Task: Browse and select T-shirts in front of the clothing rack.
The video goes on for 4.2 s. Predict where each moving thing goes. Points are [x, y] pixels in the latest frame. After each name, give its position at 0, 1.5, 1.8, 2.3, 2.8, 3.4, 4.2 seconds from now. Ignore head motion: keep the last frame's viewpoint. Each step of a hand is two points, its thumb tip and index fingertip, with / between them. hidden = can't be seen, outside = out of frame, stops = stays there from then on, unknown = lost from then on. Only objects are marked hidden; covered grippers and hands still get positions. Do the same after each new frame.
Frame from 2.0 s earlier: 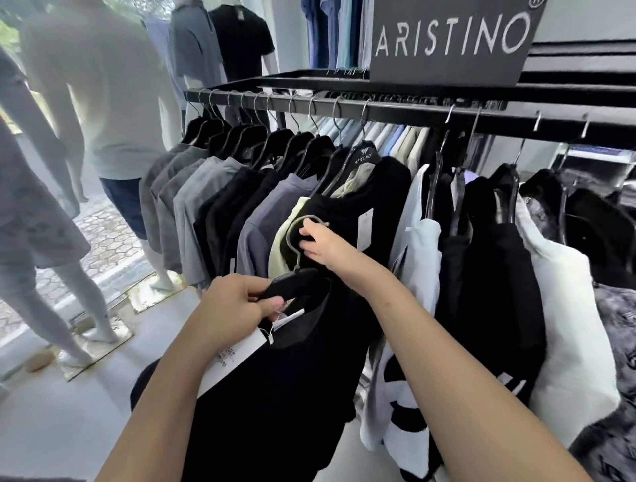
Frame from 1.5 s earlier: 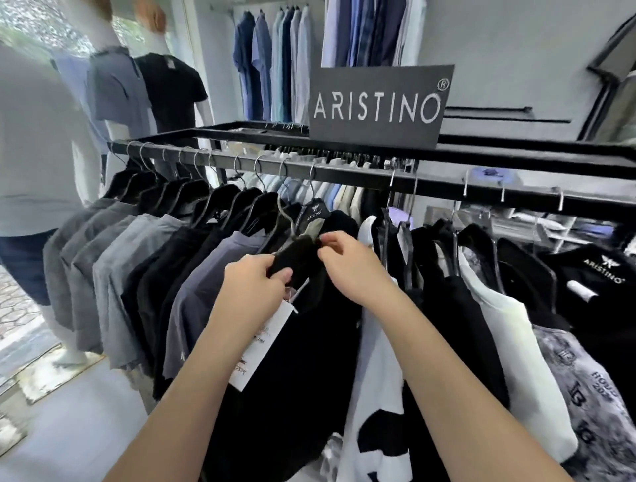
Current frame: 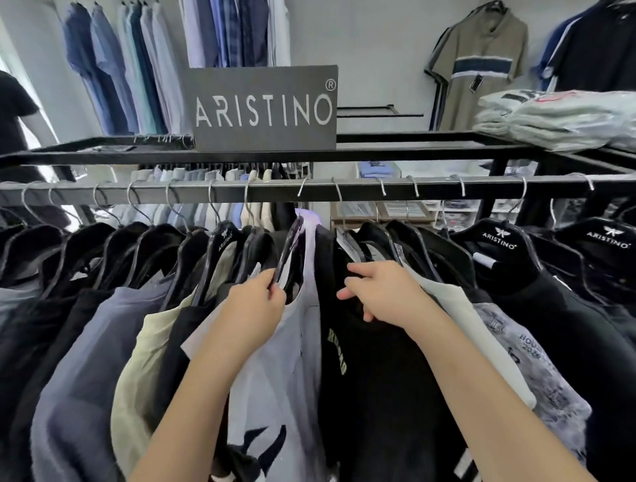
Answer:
white T-shirt with black sleeve stripes: [278, 383] outside outside outside outside outside outside
black T-shirt with chest lettering: [373, 383] [410, 423] hidden hidden hidden hidden hidden
left hand: [271, 284]/[273, 298] [293, 412]/[281, 465] outside unknown
right hand: [350, 279]/[346, 258] [339, 304]/[343, 269] [284, 447]/[281, 453] outside outside unknown

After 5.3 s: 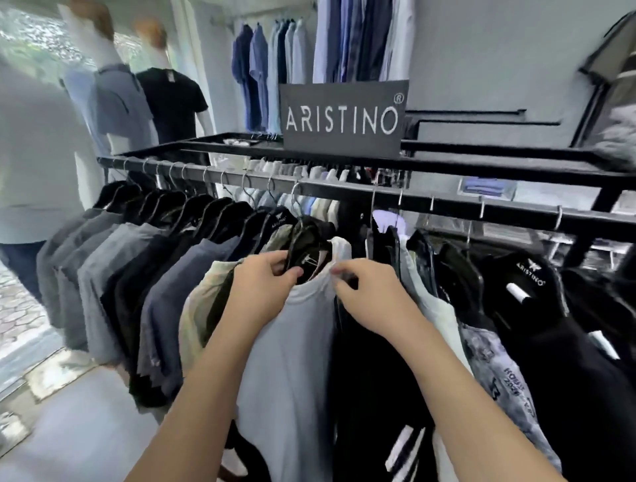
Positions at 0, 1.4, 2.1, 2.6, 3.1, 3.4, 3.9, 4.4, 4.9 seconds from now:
white T-shirt with black sleeve stripes: [288, 378] [299, 314] stops
black T-shirt with chest lettering: [368, 388] [324, 345] [324, 334] hidden hidden hidden [389, 381] stops
black alo T-shirt with three sleeve stripes: [407, 417] [387, 372] [384, 352] [340, 355] [368, 361] [381, 391] outside outside outside
cream T-shirt: [442, 323] [442, 323] [442, 323] [428, 377] [453, 391] [446, 413] [444, 411] [415, 350] [415, 350]
left hand: [299, 270]/[304, 270] [336, 315]/[355, 271] [343, 289]/[345, 252] [356, 287]/[359, 257] [365, 271]/[365, 274] [376, 294]/[377, 289] [339, 403]/[340, 372] outside outside
right hand: [336, 279]/[326, 273] [401, 276]/[389, 263] [404, 275]/[377, 264] [437, 275]/[422, 268] [432, 283]/[423, 267] [418, 278]/[420, 267] [438, 309]/[431, 289] [304, 474]/[299, 440] outside

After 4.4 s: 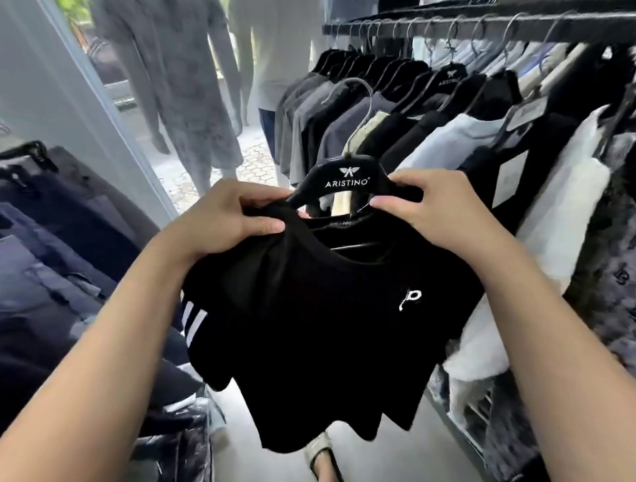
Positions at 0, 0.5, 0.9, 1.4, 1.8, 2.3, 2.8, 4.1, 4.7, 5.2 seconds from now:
black alo T-shirt with three sleeve stripes: [328, 323] [302, 324] [297, 315] [281, 377] [288, 384] [345, 386] [362, 336] [486, 206] [478, 182] [478, 182]
cream T-shirt: [547, 238] [547, 238] [547, 238] [547, 238] [547, 238] [547, 238] [547, 238] [547, 238] [500, 176] [509, 167]
grey monogram-print T-shirt: [606, 258] [606, 258] [606, 258] [606, 258] [606, 258] [606, 258] [606, 258] [606, 258] [564, 240] [590, 256]
left hand: [281, 228]/[301, 197] [207, 238]/[232, 203] [249, 231]/[260, 232] [256, 285]/[264, 280] [242, 322]/[265, 304] [311, 285]/[341, 282] [365, 241]/[397, 227] [545, 106]/[557, 104] [578, 160]/[608, 93] [579, 153]/[620, 91]
right hand: [371, 201]/[378, 195] [316, 217]/[330, 216] [298, 230]/[310, 230] [262, 309]/[249, 304] [313, 308]/[309, 272] [443, 266]/[448, 251] [434, 210]/[417, 205] [602, 97]/[595, 94] outside outside

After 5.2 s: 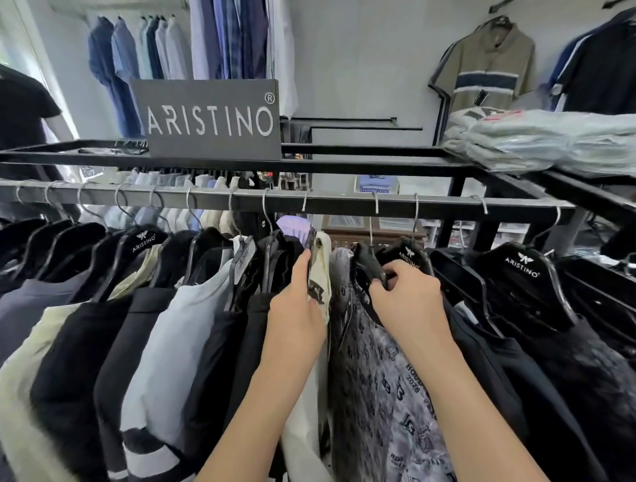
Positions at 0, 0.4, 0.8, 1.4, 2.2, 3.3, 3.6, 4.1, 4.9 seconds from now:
cream T-shirt: [310, 398] [321, 395] [314, 466] outside outside outside outside outside [358, 393]
grey monogram-print T-shirt: [378, 388] [388, 405] [407, 465] outside stops
dark T-shirt with small white logo: [482, 378] [485, 376] [462, 397] stops
left hand: [312, 297]/[308, 246] [327, 289]/[321, 245] [308, 359]/[305, 311] outside unknown
right hand: [379, 278]/[375, 277] [374, 279]/[387, 271] [356, 326]/[361, 323] outside/[325, 479] outside outside outside outside/[322, 458] [367, 295]/[354, 270]

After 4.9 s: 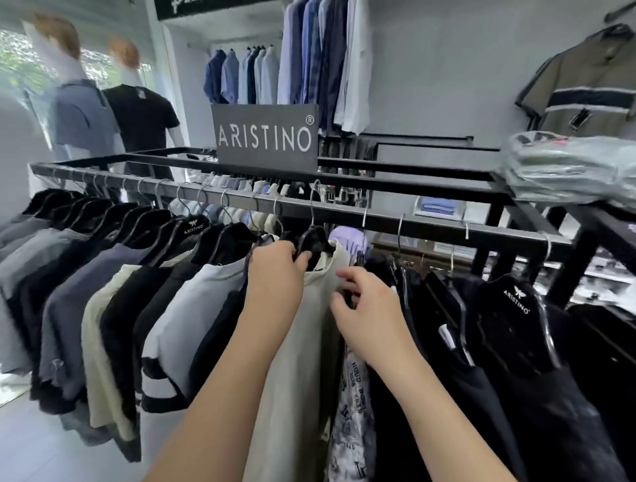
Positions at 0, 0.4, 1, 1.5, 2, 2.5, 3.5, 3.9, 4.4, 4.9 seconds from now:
cream T-shirt: [298, 368] [302, 357] [270, 339] stops
grey monogram-print T-shirt: [353, 412] [338, 388] [308, 401] [318, 392] [324, 415] outside outside outside outside outside
dark T-shirt with small white logo: [402, 427] [402, 427] [400, 416] [410, 428] [388, 430] [414, 464] outside stops
left hand: [304, 249]/[288, 270] [308, 267]/[299, 284] [320, 319]/[335, 275] [320, 319]/[335, 272] [348, 323]/[349, 268] [276, 407]/[293, 348] outside outside outside outside
right hand: [336, 294]/[331, 271] [354, 304]/[353, 294] [412, 304]/[418, 312] [429, 302]/[439, 285] [378, 325]/[382, 294] [369, 361]/[364, 331] outside outside outside outside

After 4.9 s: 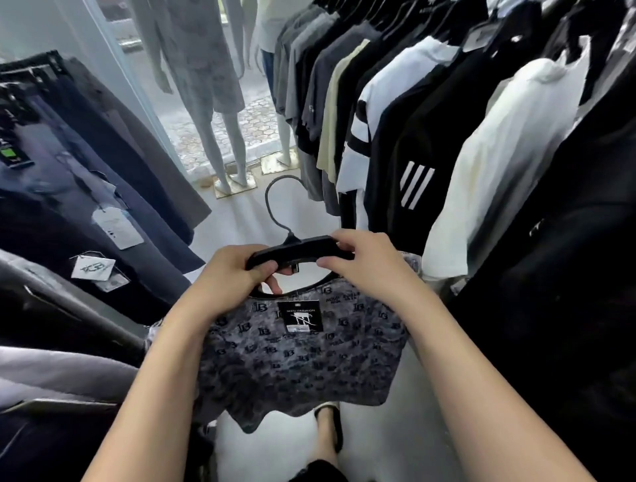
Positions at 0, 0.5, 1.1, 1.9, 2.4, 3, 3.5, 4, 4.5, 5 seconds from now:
cream T-shirt: [502, 164] [534, 138] [484, 116] stops
grey monogram-print T-shirt: [303, 348] [349, 335] [426, 248] [472, 191] [489, 157] stops
dark T-shirt with small white logo: [556, 258] [556, 258] [556, 258] [556, 258] [551, 177] [540, 154] stops
black T-shirt with double swoosh: [629, 172] [629, 172] [629, 172] [629, 172] [624, 195] [603, 205] [576, 225] [603, 269] [458, 353] [319, 400]
left hand: [274, 263]/[291, 263] [344, 231]/[365, 239] [461, 121]/[469, 125] [578, 62]/[575, 61] [630, 118]/outside outside [629, 158]/outside outside [454, 262]/[481, 233] [243, 266]/[282, 248]
right hand: [319, 257]/[321, 255] [498, 124]/[510, 137] [552, 38]/[502, 88] [621, 71]/[612, 63] outside outside outside outside [629, 186]/[614, 171] [356, 248]/[356, 240]

